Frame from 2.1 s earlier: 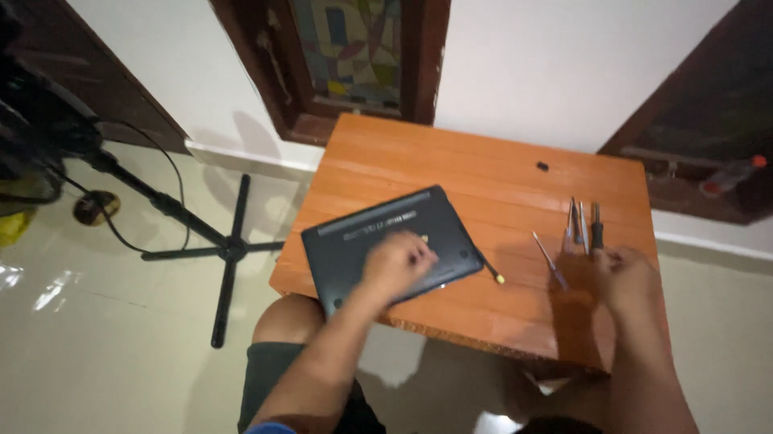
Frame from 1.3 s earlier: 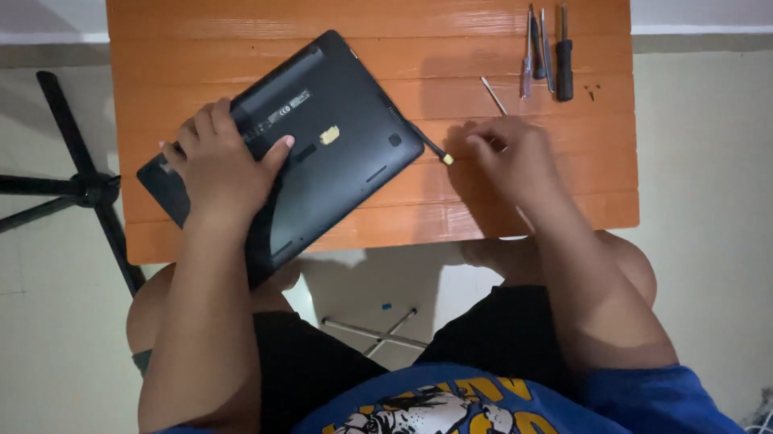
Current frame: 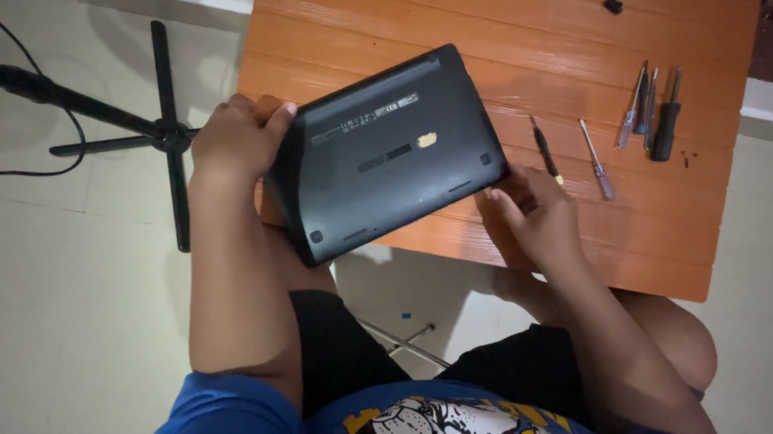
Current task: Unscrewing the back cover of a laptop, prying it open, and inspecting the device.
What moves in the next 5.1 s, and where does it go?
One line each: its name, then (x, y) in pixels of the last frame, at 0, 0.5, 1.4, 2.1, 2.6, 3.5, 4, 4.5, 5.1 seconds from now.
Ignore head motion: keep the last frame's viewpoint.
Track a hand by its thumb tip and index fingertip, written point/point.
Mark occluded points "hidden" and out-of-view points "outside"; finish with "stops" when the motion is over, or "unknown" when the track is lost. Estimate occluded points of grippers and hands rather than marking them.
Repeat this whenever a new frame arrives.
black ASUS laptop: (380, 154) (392, 151) (425, 153) (426, 144) (430, 146) (432, 147) (430, 138) (425, 144) (428, 151)
black screwdriver with yellow cap: (546, 151) (546, 151) (546, 151) (544, 157) (538, 157) (604, 140) (598, 147) (607, 159) (607, 159)
left hand: (290, 108)/(254, 113) (306, 104)/(280, 112) (353, 122)/(327, 98) (360, 116)/(336, 84) (376, 133)/(343, 79) (381, 137)/(345, 80) (426, 208)/(418, 106) (425, 229)/(441, 141) (311, 89)/(288, 73)
right hand: (489, 194)/(506, 167) (505, 201)/(515, 169) (519, 201)/(539, 177) (572, 179)/(570, 176) (552, 187)/(552, 191) (618, 175)/(624, 176) (614, 181)/(622, 183) (533, 186)/(539, 177) (514, 198)/(533, 168)

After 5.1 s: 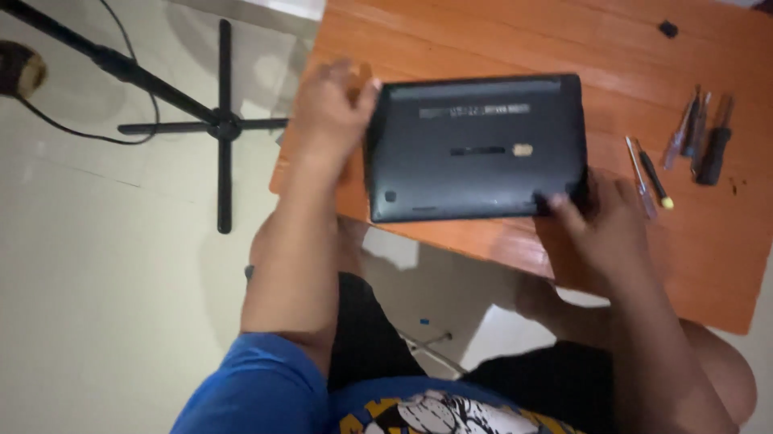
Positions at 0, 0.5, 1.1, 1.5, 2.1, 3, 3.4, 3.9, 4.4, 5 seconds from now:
black ASUS laptop: (476, 147) (475, 146) (475, 148) (476, 150) (499, 175) (504, 178) (496, 174) (489, 174) (483, 183) (537, 125)
left hand: (374, 78)/(352, 64) (397, 100)/(371, 85) (384, 92)/(367, 88) (387, 92)/(371, 88) (415, 107)/(404, 92) (401, 223)/(403, 195) (374, 220)/(375, 206) (344, 206)/(349, 207) (346, 209)/(352, 211) (566, 296)/(542, 174)
right hand: (557, 200)/(578, 174) (523, 221)/(585, 150) (533, 222)/(591, 157) (528, 225)/(588, 163) (555, 248)/(605, 183) (523, 258)/(565, 180) (521, 259)/(564, 177) (469, 261)/(512, 182) (470, 258)/(513, 189) (581, 239)/(606, 178)

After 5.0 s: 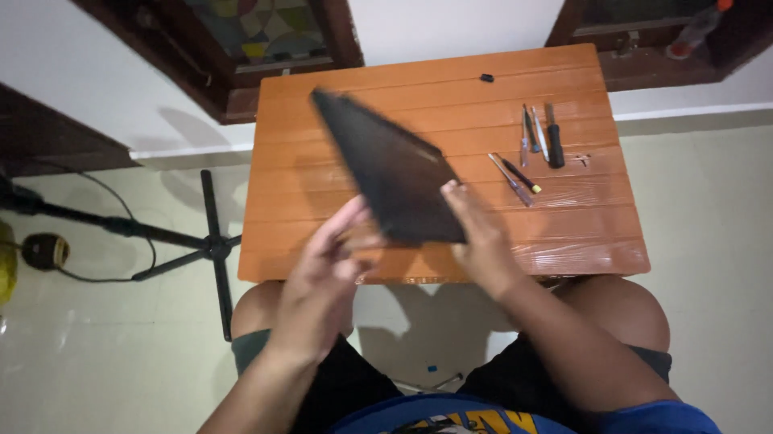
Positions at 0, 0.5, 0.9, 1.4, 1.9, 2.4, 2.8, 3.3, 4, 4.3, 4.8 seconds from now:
black ASUS laptop: (393, 172) (496, 114) (470, 136) (433, 178) (426, 189) (425, 195) (425, 195) (425, 196) (423, 201) (415, 196) (392, 199)
left hand: (353, 263)/(357, 203) (414, 234)/(386, 221) (402, 245)/(398, 222) (324, 217)/(339, 209) (315, 215)/(328, 211) (316, 220)/(321, 219) (317, 220)/(320, 215) (317, 219)/(322, 211) (318, 218)/(321, 213) (316, 208)/(320, 202) (313, 207)/(322, 202)
right hand: (469, 239)/(446, 191) (488, 190)/(501, 173) (484, 225)/(495, 180) (605, 185)/(537, 155) (597, 203)/(549, 182) (595, 211)/(550, 192) (594, 217)/(550, 199) (591, 225)/(550, 207) (594, 219)/(554, 205) (517, 194)/(514, 191) (472, 204)/(469, 186)

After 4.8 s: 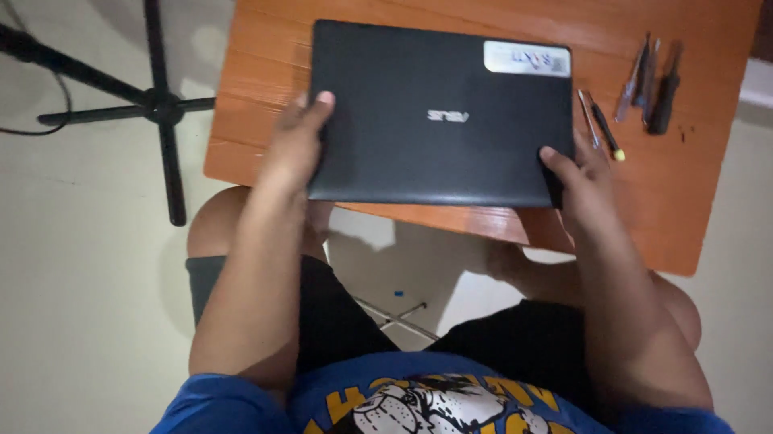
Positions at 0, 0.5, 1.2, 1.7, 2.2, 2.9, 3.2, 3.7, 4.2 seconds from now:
black ASUS laptop: (442, 116) (467, 107) (446, 111) (450, 110) (465, 112) (464, 104) (460, 106) (458, 108) (453, 110)
left hand: (329, 97)/(338, 91) (333, 112)/(317, 54) (327, 101)/(302, 53) (323, 103)/(302, 57) (325, 112)/(310, 54) (322, 113)/(311, 50) (309, 111)/(306, 58) (327, 105)/(322, 71) (347, 107)/(330, 78)
right hand: (545, 153)/(545, 125) (599, 172)/(577, 120) (561, 153)/(561, 119) (563, 154)/(559, 114) (558, 153)/(558, 110) (553, 147)/(553, 102) (554, 145)/(554, 103) (551, 146)/(555, 101) (539, 145)/(548, 116)

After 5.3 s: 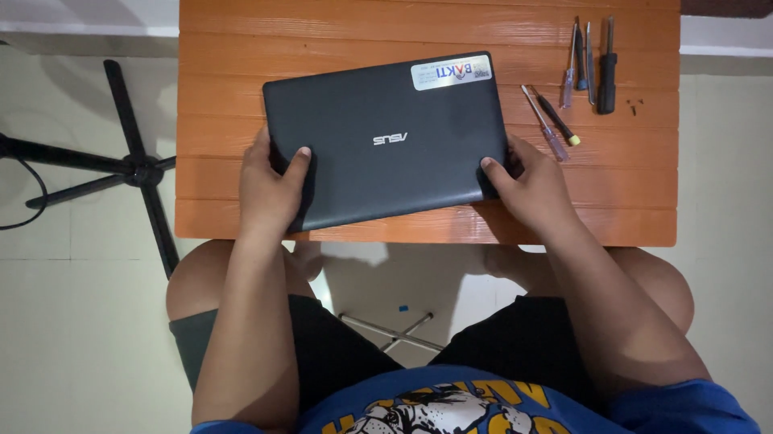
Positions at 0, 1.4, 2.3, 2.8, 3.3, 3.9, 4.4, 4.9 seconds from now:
black ASUS laptop: (386, 141) (393, 143) (395, 148) (391, 191) (391, 191) (401, 152) stops
left hand: (305, 150)/(269, 124) (312, 156)/(276, 125) (317, 157)/(279, 132) (275, 125)/(201, 85) (233, 82)/(214, 68) (332, 123)/(299, 82) (351, 145)/(310, 96) (365, 164)/(310, 96)
right hand: (482, 163)/(495, 140) (491, 167)/(507, 147) (502, 166)/(513, 152) outside unknown

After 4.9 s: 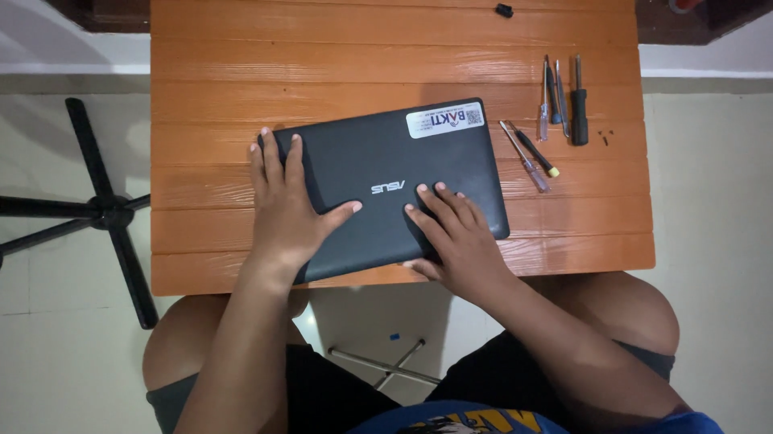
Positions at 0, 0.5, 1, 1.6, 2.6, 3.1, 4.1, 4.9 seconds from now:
black ASUS laptop: (385, 189) (385, 189) (385, 189) (385, 189) (385, 189) (386, 188) (385, 173) (379, 177)
right hand: (409, 261)/(405, 208) (410, 263)/(405, 208) (408, 262)/(404, 208) (409, 263)/(405, 208) (410, 263)/(402, 212) (407, 260)/(405, 217) (420, 211)/(422, 179) (442, 133)/(444, 106)

